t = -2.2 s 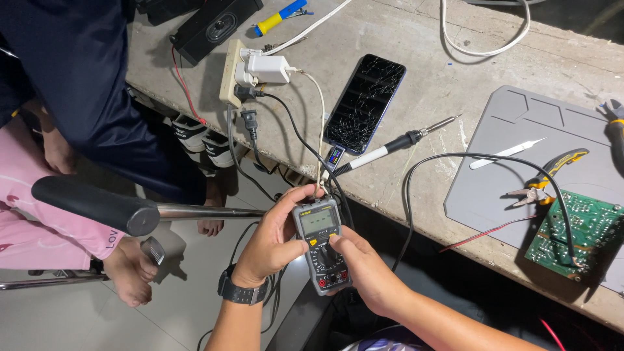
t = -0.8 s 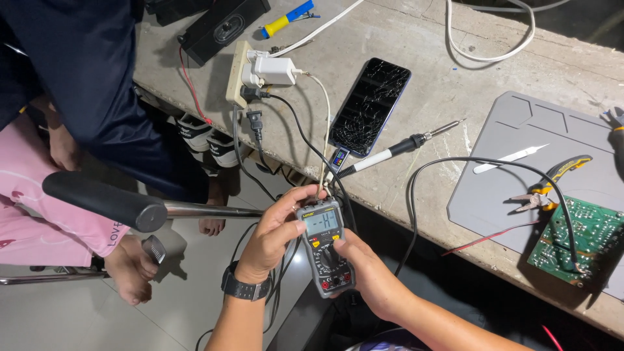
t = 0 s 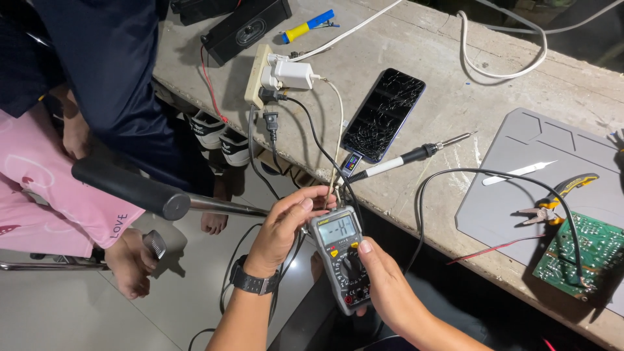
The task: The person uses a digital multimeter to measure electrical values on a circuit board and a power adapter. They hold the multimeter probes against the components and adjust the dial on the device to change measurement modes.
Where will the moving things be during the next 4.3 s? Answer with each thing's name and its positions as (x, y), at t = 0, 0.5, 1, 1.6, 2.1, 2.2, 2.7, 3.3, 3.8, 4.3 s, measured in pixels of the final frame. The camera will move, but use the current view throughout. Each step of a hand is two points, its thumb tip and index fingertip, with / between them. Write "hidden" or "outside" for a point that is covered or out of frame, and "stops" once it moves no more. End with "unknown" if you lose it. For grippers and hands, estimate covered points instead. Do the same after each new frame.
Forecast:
grey digital multimeter: (344, 259) (341, 250) (344, 243) (357, 214) (360, 207) (361, 207) (391, 260) (459, 266) (488, 276) (474, 278)
left hand: (310, 202)/(331, 191) (304, 197)/(330, 192) (299, 196)/(324, 189) (302, 199)/(321, 187) (307, 199)/(324, 189) (307, 199)/(325, 189) (313, 203)/(319, 187) (360, 243)/(370, 244) (462, 276)/(472, 246) (440, 284)/(448, 250)
right hand: (360, 241)/(337, 259) (356, 229)/(339, 220) (349, 233)/(346, 210) (355, 249)/(356, 189) (363, 238)/(365, 180) (364, 239)/(366, 183) (389, 294)/(398, 232) (435, 291)/(497, 249) (450, 314)/(535, 256) (438, 313)/(514, 255)

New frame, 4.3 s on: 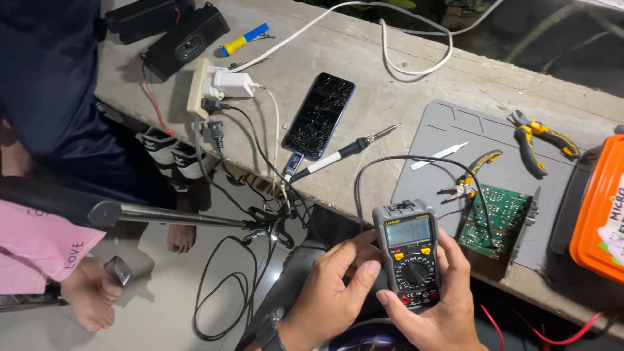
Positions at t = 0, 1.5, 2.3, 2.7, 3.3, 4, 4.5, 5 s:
grey digital multimeter: (409, 256) (421, 265) (520, 304) outside (558, 170) (541, 166) (527, 158) (514, 149)
black power cord of the circuit board: (371, 164) (371, 164) (377, 161) (365, 170) (352, 146) (350, 146) (343, 150) (342, 151)
left hand: (374, 263)/(380, 232) (297, 241)/(296, 251) (356, 248)/(363, 232) (340, 246)/(348, 229) (326, 224)/(337, 209) (323, 233)/(335, 214) (314, 235)/(326, 215) (313, 234)/(325, 216)
right hand: (382, 294)/(440, 230) (408, 308)/(432, 233) outside/(550, 284) outside (612, 117)/(575, 125) (596, 114)/(562, 125) (573, 107)/(555, 119) (552, 97)/(545, 112)

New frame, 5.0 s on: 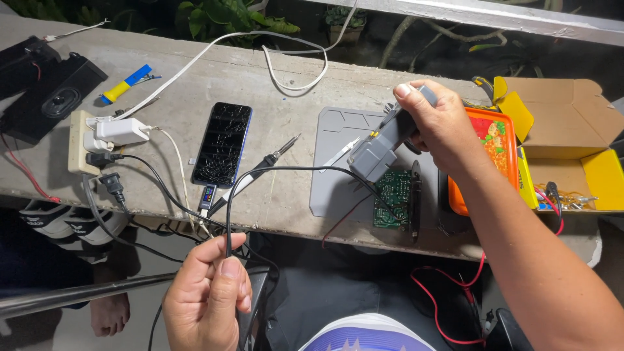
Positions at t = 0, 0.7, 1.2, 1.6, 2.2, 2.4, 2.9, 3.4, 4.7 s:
grey digital multimeter: (389, 136) (371, 134) (358, 132) (352, 132) (341, 134) (337, 134) (327, 135) (316, 133) (299, 133)
black power cord of the circuit board: (246, 173) (244, 175) (242, 178) (242, 177) (241, 179) (241, 179) (243, 181) (244, 182) (258, 184)
left hand: (230, 261)/(242, 239) (230, 262)/(240, 240) (227, 263)/(239, 241) (227, 263)/(238, 241) (226, 264)/(238, 242) (228, 263)/(239, 241) (228, 265)/(241, 243) (230, 265)/(243, 243) (246, 267)/(259, 245)
right hand: (400, 89)/(401, 102) (377, 86)/(378, 96) (363, 83)/(364, 92) (353, 83)/(355, 92) (340, 85)/(343, 93) (336, 84)/(337, 94) (324, 82)/(326, 92) (312, 80)/(314, 92) (292, 75)/(297, 91)

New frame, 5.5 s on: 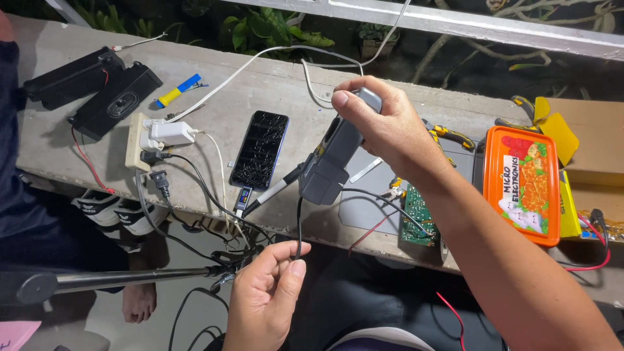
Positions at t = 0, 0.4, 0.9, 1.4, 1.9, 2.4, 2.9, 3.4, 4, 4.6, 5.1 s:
grey digital multimeter: (335, 149) (341, 154) (335, 155) (340, 156) (339, 162) (339, 169) (338, 173) (342, 177) (346, 180) (351, 182) (352, 184)
black power cord of the circuit board: (300, 200) (302, 199) (301, 203) (299, 200) (298, 204) (297, 211) (297, 213) (295, 194) (292, 188) (290, 173) (292, 172)
left hand: (298, 265)/(309, 250) (301, 265)/(311, 252) (300, 263)/(310, 250) (301, 259)/(312, 251) (302, 257)/(310, 250) (301, 255)/(311, 247) (287, 263)/(315, 242) (290, 263)/(317, 231) (295, 256)/(313, 215) (307, 242)/(309, 202) (314, 243)/(310, 200)
right hand: (335, 94)/(336, 107) (352, 118)/(331, 96) (362, 132)/(337, 92) (362, 137)/(345, 90) (365, 143)/(348, 95) (363, 150)/(346, 103) (363, 155)/(345, 108) (367, 159)/(351, 112) (371, 163)/(355, 114) (376, 168)/(361, 117) (380, 169)/(365, 118)

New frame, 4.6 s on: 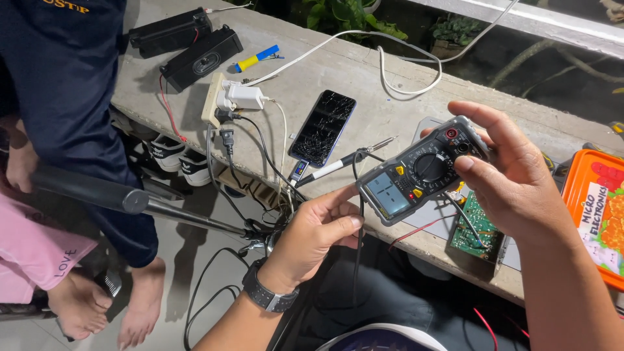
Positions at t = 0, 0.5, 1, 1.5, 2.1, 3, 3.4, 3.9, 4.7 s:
grey digital multimeter: (423, 170) (425, 172) (426, 171) (422, 170) (420, 162) (421, 156) (422, 155) (423, 163) (422, 173)
left hand: (360, 221)/(368, 185) (366, 224)/(368, 183) (366, 225)/(367, 185) (368, 228)/(360, 175) (371, 231)/(370, 179) (372, 231)/(377, 185) (371, 231)/(376, 183) (371, 226)/(368, 173) (368, 223)/(362, 170)
right hand: (458, 159)/(450, 106) (462, 162)/(453, 109) (458, 159)/(452, 109) (454, 159)/(448, 109) (453, 149)/(448, 102) (452, 142)/(447, 97) (452, 142)/(449, 97) (456, 150)/(450, 103) (456, 161)/(449, 113)

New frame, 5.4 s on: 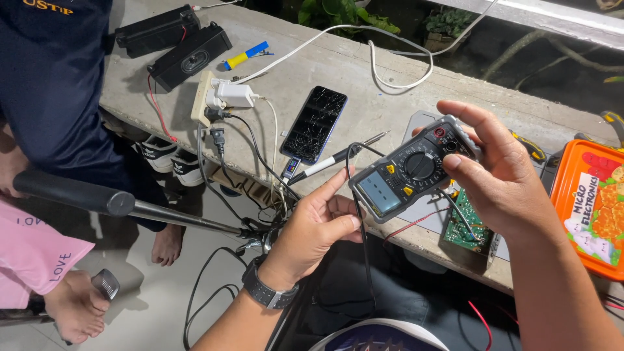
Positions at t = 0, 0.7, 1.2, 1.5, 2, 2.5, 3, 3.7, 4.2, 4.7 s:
grey digital multimeter: (413, 169) (418, 160) (420, 159) (422, 162) (424, 160) (425, 158) (428, 155) (429, 155) (426, 157) (426, 160)
black power cord of the circuit board: (352, 145) (358, 147) (360, 149) (363, 150) (369, 147) (367, 149) (365, 152) (365, 152) (364, 149) (365, 146)
left hand: (360, 220)/(354, 167) (366, 225)/(366, 170) (367, 221)/(370, 176) (365, 221)/(360, 173) (365, 228)/(358, 177) (376, 228)/(362, 176) (379, 226)/(363, 175) (379, 224)/(367, 172) (378, 222)/(364, 170) (377, 221)/(365, 168)
right hand: (444, 156)/(439, 107) (448, 145)/(444, 101) (450, 147)/(446, 105) (455, 149)/(444, 114) (460, 150)/(448, 120) (460, 149)/(458, 114) (460, 147)/(464, 109) (460, 147)/(464, 108) (459, 150)/(462, 110) (459, 153)/(462, 114)

